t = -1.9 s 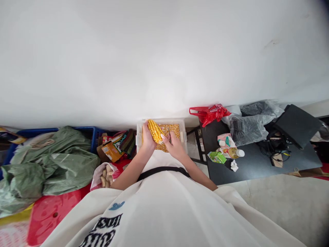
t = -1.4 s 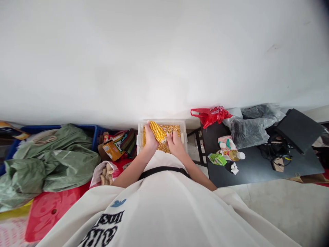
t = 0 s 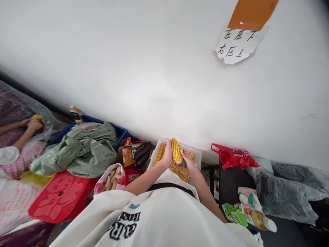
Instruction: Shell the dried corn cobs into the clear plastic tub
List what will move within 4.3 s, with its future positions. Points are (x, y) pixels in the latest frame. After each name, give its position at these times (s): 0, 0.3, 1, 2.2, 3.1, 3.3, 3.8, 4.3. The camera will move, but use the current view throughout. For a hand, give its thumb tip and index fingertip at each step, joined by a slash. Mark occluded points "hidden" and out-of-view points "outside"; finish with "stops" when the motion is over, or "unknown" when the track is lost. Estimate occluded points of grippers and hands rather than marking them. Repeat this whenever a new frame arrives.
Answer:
yellow dried corn cob: (176, 152) (181, 152) (181, 153) (176, 154) (171, 158) (170, 159) (168, 155) (171, 157)
green-handled metal pick: (184, 162) (186, 161) (186, 165) hidden hidden hidden (189, 145) (179, 168)
left hand: (172, 139)/(177, 143) (179, 139)/(181, 142) (178, 141)/(182, 145) (172, 143)/(178, 147) (168, 147)/(174, 152) (167, 147)/(173, 152) (165, 145)/(170, 148) (171, 146)/(175, 150)

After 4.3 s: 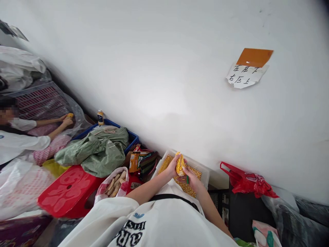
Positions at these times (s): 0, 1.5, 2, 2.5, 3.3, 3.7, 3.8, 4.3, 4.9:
yellow dried corn cob: (180, 165) (182, 164) (187, 166) (188, 166) (189, 163) stops
green-handled metal pick: (187, 177) (189, 167) (196, 156) (196, 157) (198, 153) (198, 153) (199, 153) stops
right hand: (183, 168)/(181, 167) (186, 165)/(185, 170) (191, 154)/(189, 156) (190, 154)/(190, 156) (193, 151)/(192, 154) stops

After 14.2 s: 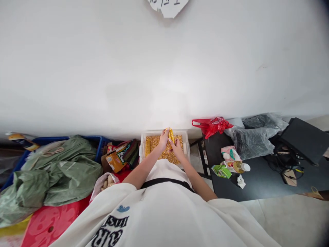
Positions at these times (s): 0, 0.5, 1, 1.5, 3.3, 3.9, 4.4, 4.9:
right hand: (170, 141)/(172, 141) (174, 142)/(176, 143) (173, 142)/(174, 144) (173, 140)/(173, 142) (177, 138)/(177, 140) (180, 139)/(177, 140) (177, 138)/(174, 140) (174, 140)/(170, 141)

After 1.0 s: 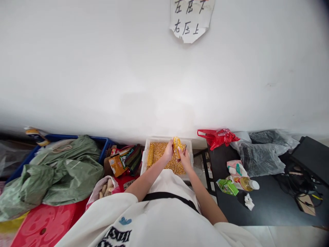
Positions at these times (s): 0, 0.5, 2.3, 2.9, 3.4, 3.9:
right hand: (179, 149)/(180, 151) (179, 147)/(179, 149) (184, 145)/(183, 148) (187, 147)/(183, 148) (184, 146)/(181, 147) (181, 147)/(176, 148)

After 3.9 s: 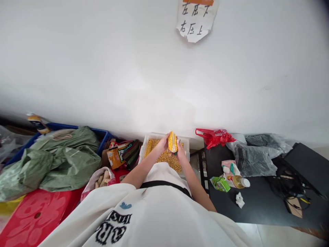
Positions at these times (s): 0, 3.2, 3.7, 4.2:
right hand: (178, 142)/(173, 143) (166, 150)/(169, 145) (165, 150)/(169, 146) (170, 143)/(170, 141)

